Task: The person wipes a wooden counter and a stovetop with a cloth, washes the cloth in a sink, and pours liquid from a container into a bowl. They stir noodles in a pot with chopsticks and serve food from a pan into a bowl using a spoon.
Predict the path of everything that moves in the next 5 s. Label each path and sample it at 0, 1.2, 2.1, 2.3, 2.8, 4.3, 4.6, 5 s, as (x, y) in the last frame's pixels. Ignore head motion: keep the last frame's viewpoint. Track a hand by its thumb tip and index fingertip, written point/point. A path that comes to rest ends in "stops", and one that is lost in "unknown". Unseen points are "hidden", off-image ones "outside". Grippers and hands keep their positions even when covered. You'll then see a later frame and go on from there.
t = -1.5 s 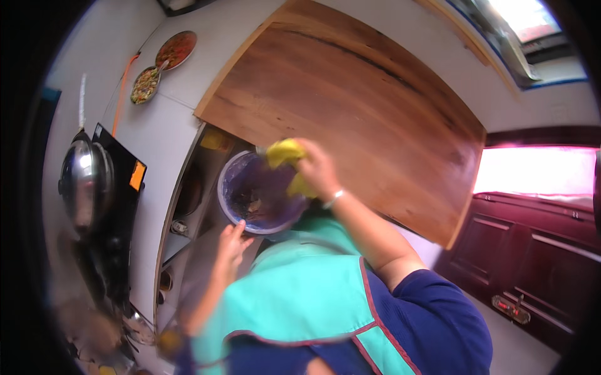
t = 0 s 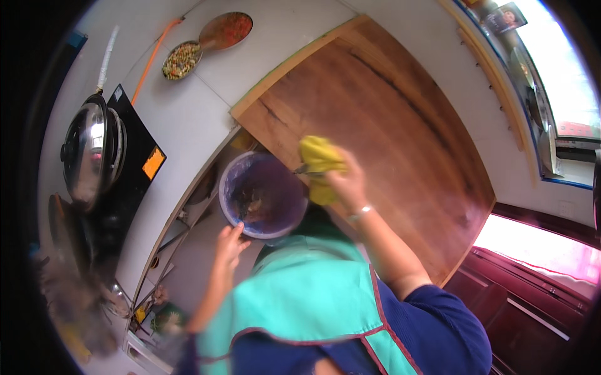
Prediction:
purple plastic waste bin: (263, 195) (261, 200) (369, 214) (364, 218) hidden hidden hidden hidden
yellow and dark gray cloth: (320, 167) (308, 170) (372, 287) (367, 288) (248, 368) (149, 365) (155, 366) (159, 370)
left hand: (240, 222)/(243, 225) (246, 226)/(247, 225) (361, 223)/(358, 224) (348, 238)/(343, 236) (242, 365)/(241, 356) outside (158, 371)/(158, 370) (156, 374)/(156, 374)
right hand: (332, 171)/(332, 150) (329, 165)/(326, 147) (375, 293)/(381, 285) (372, 293)/(377, 285) (246, 367)/(235, 361) (142, 362)/(147, 365) (151, 363)/(156, 366) (157, 363)/(157, 361)

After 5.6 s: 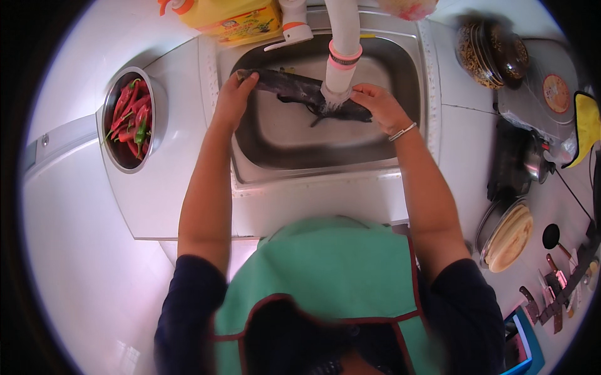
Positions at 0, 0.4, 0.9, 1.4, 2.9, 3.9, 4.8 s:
yellow and dark gray cloth: (302, 94) (301, 95) (304, 105) (296, 100) (317, 101) (305, 96) (308, 97)
left hand: (254, 74)/(256, 77) (252, 63)/(259, 63) (272, 99)/(266, 95) (298, 110)/(302, 113) (298, 106)/(297, 106) (309, 97)/(317, 96) (308, 101)/(321, 109)
right hand: (351, 93)/(347, 95) (360, 93)/(353, 94) (363, 102)/(366, 86) (320, 119)/(319, 103) (339, 106)/(335, 101) (306, 98)/(313, 95) (287, 150)/(286, 133)

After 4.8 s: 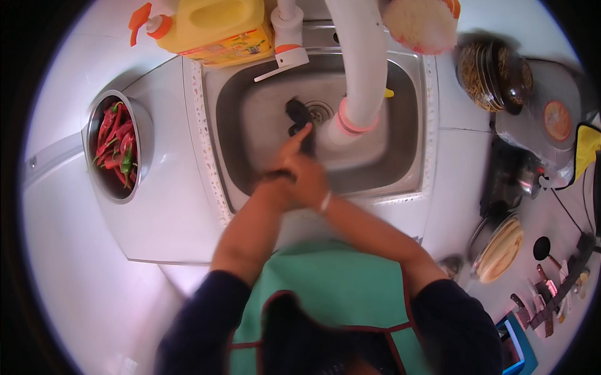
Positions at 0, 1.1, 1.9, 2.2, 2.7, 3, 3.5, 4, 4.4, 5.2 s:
yellow and dark gray cloth: (300, 122) (307, 139) (286, 136) (295, 130) (319, 147) (323, 148) (308, 164) (319, 159) (327, 174) (299, 161)
left hand: (300, 124)/(313, 131) (296, 133)/(308, 132) (304, 120)/(318, 124) (274, 113)/(284, 114) (260, 66)/(279, 54) (308, 125)/(327, 144) (304, 153)/(318, 156) (321, 160)/(319, 145) (320, 165)/(324, 160) (304, 172)/(297, 161)
right hand: (280, 182)/(279, 165) (284, 172)/(283, 159) (282, 145)/(289, 135) (319, 131)/(320, 130) (315, 145)/(318, 141) (342, 126)/(336, 123) (312, 202)/(304, 186) (330, 152)/(326, 134) (318, 187)/(321, 187) (329, 167)/(334, 150)

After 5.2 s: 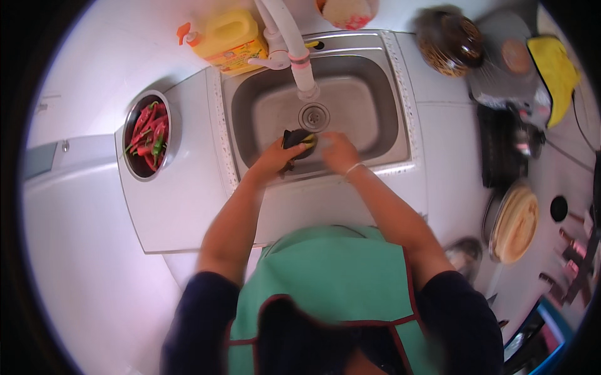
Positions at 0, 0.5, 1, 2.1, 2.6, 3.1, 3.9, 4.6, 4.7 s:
yellow and dark gray cloth: (299, 143) (360, 261) outside outside outside outside outside outside outside
left hand: (302, 150)/(298, 146) (370, 256)/(376, 261) outside outside outside outside outside outside outside
right hand: (325, 147)/(328, 133) (378, 263)/(375, 248) outside outside outside outside outside outside outside

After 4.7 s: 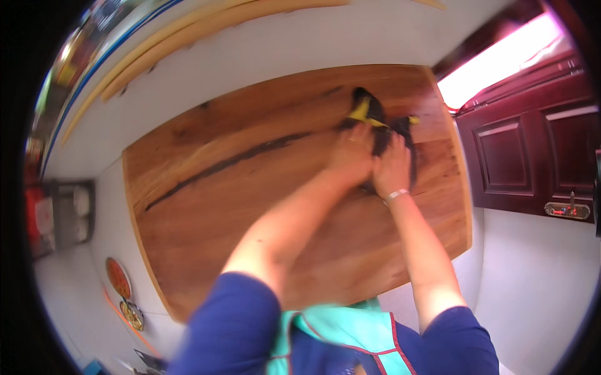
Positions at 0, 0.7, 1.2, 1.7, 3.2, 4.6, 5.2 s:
yellow and dark gray cloth: (377, 134) (175, 269) (440, 174) (241, 249) (317, 74) (190, 69) (179, 203)
left hand: (375, 157)/(370, 136) (193, 270)/(182, 265) (448, 203)/(445, 179) (253, 264)/(239, 243) (321, 85)/(307, 74) (205, 80)/(200, 74) (193, 216)/(194, 210)
right hand: (376, 158)/(390, 141) (191, 273)/(180, 253) (447, 201)/(458, 185) (254, 263)/(256, 232) (324, 85)/(331, 64) (211, 75)/(214, 64) (208, 207)/(208, 203)

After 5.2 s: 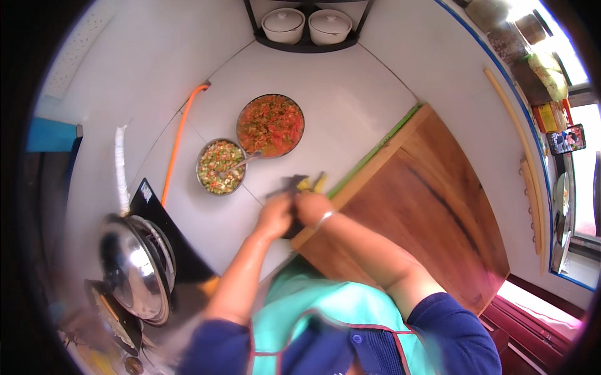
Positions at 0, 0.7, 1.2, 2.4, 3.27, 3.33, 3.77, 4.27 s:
yellow and dark gray cloth: (299, 197) (320, 189) stops
metal dish of red tomato sauce: (270, 126) (268, 127) (277, 128) (434, 145) (247, 117) stops
metal bowl of diced vegetables with spoon: (222, 167) (222, 167) (222, 167) (222, 167) (262, 154) (253, 151) (289, 162) (310, 139)
left hand: (289, 206)/(292, 199) (264, 166)/(257, 158) (264, 165)/(261, 163) (407, 155)/(396, 142) (241, 179)/(236, 165) (238, 176)/(234, 161) (267, 167)/(275, 152) (188, 171)/(195, 162)
right hand: (302, 206)/(302, 201) (305, 119)/(296, 114) (310, 128)/(312, 115) (454, 175)/(457, 165) (281, 165)/(277, 160) (280, 165)/(277, 160) (307, 190)/(313, 180) (240, 189)/(244, 181)

